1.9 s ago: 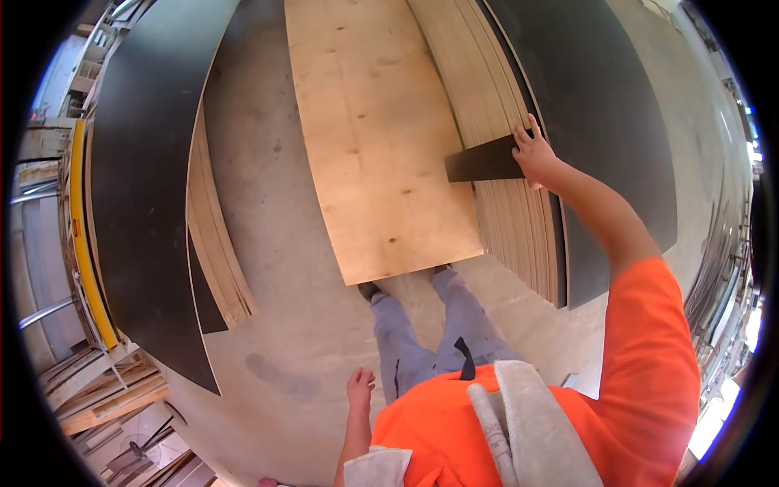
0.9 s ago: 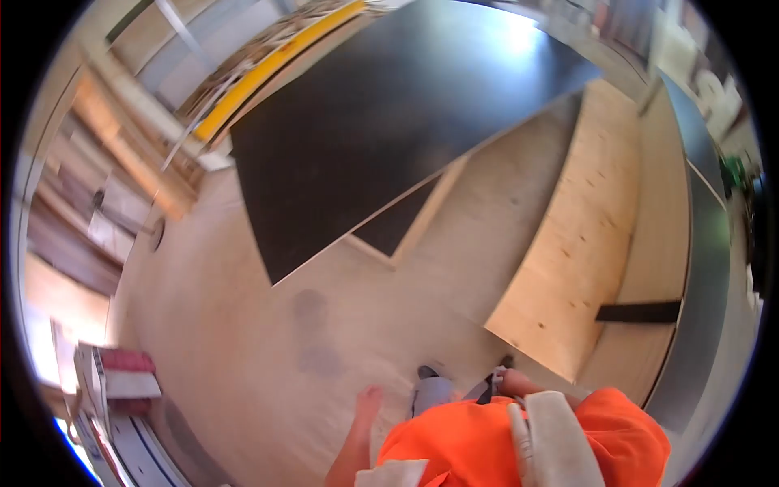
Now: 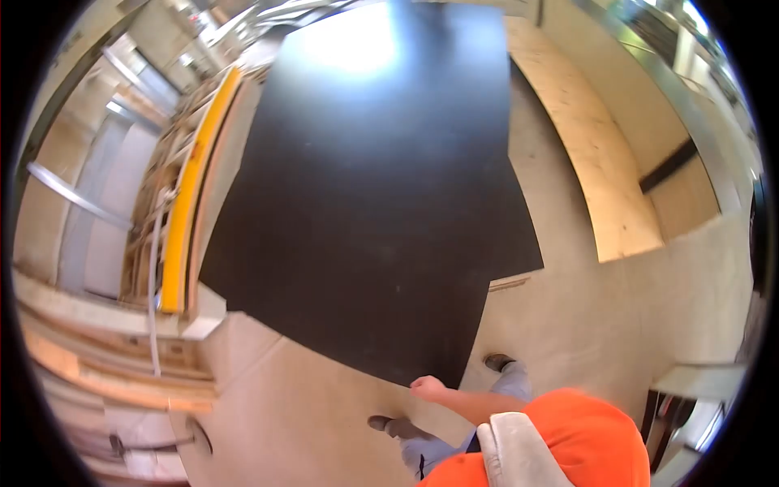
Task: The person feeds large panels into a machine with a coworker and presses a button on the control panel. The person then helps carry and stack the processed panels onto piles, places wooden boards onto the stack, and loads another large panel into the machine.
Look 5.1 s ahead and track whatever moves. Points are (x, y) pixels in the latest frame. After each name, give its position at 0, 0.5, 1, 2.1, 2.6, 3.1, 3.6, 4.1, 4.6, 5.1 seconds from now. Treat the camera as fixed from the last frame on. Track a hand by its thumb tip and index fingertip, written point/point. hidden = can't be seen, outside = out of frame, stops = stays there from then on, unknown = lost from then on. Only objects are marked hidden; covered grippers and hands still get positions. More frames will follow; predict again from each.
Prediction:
large black panel: (377, 170) (358, 201) (336, 196) (337, 330) (220, 413) (219, 465) outside outside outside hidden
left hand: (394, 469)/(394, 467) (233, 405)/(235, 404) (233, 357)/(236, 357) (200, 384)/(210, 387) (193, 445)/(198, 444) (199, 477)/(204, 477) (194, 484)/(199, 485) outside outside outside
right hand: (411, 392)/(413, 390) (335, 358)/(336, 365) (327, 344)/(326, 340) (263, 474)/(266, 469) outside outside outside outside outside unknown

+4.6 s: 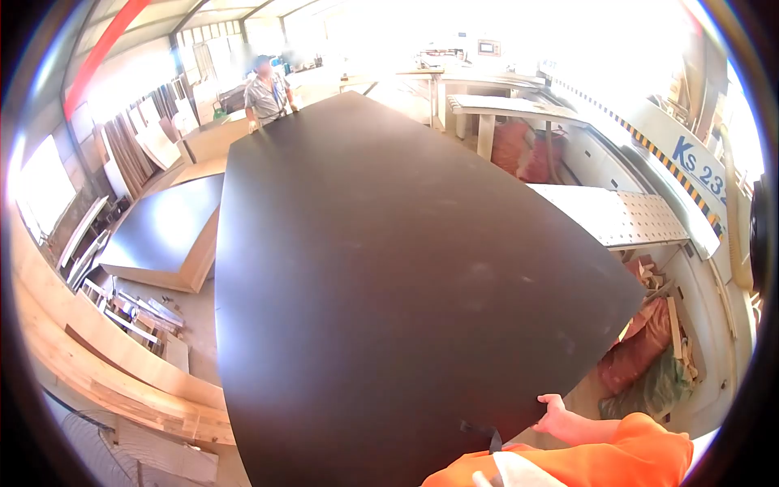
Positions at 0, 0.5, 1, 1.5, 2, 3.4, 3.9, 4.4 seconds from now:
large black panel: (383, 250) (510, 254) (565, 263) (585, 248) (583, 228) (536, 130) (548, 124) (552, 118)
left hand: outside/(364, 484) outside/(446, 483) (546, 476)/(557, 470) (562, 462)/(563, 463) (473, 385)/(462, 392) (391, 203)/(389, 208) (480, 131)/(475, 133) (505, 117)/(501, 124)
right hand: (538, 399)/(532, 398) (623, 383)/(620, 383) (667, 360)/(659, 362) (653, 363)/(643, 365) (650, 335)/(641, 339) (520, 180)/(536, 178) (546, 170)/(558, 165) (569, 165)/(580, 164)

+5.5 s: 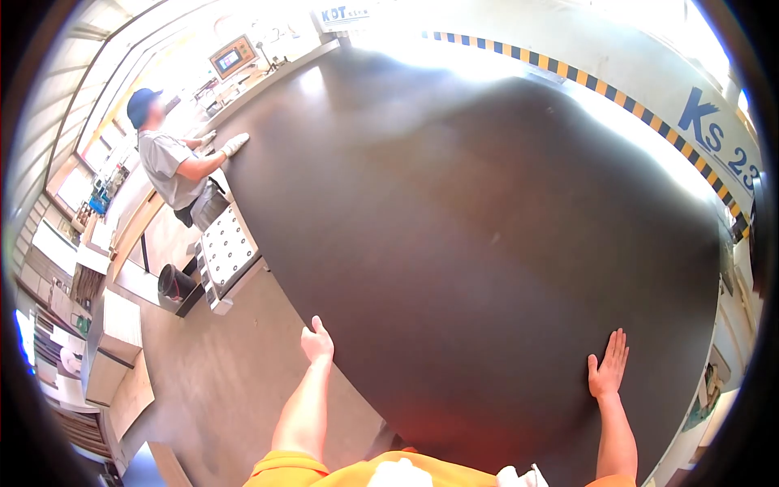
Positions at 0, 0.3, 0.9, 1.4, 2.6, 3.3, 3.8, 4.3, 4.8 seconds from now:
large black panel: (463, 225) (470, 224) (547, 262) (540, 270) (458, 229) (460, 230) (463, 231) (497, 244) (562, 297)
left hand: (315, 316)/(311, 328) (314, 316)/(309, 328) (313, 317)/(314, 327) (312, 321)/(315, 330) (312, 318)/(310, 331) (314, 318)/(310, 330) (314, 320)/(311, 331) (371, 477)/(363, 472) (390, 456)/(390, 455)

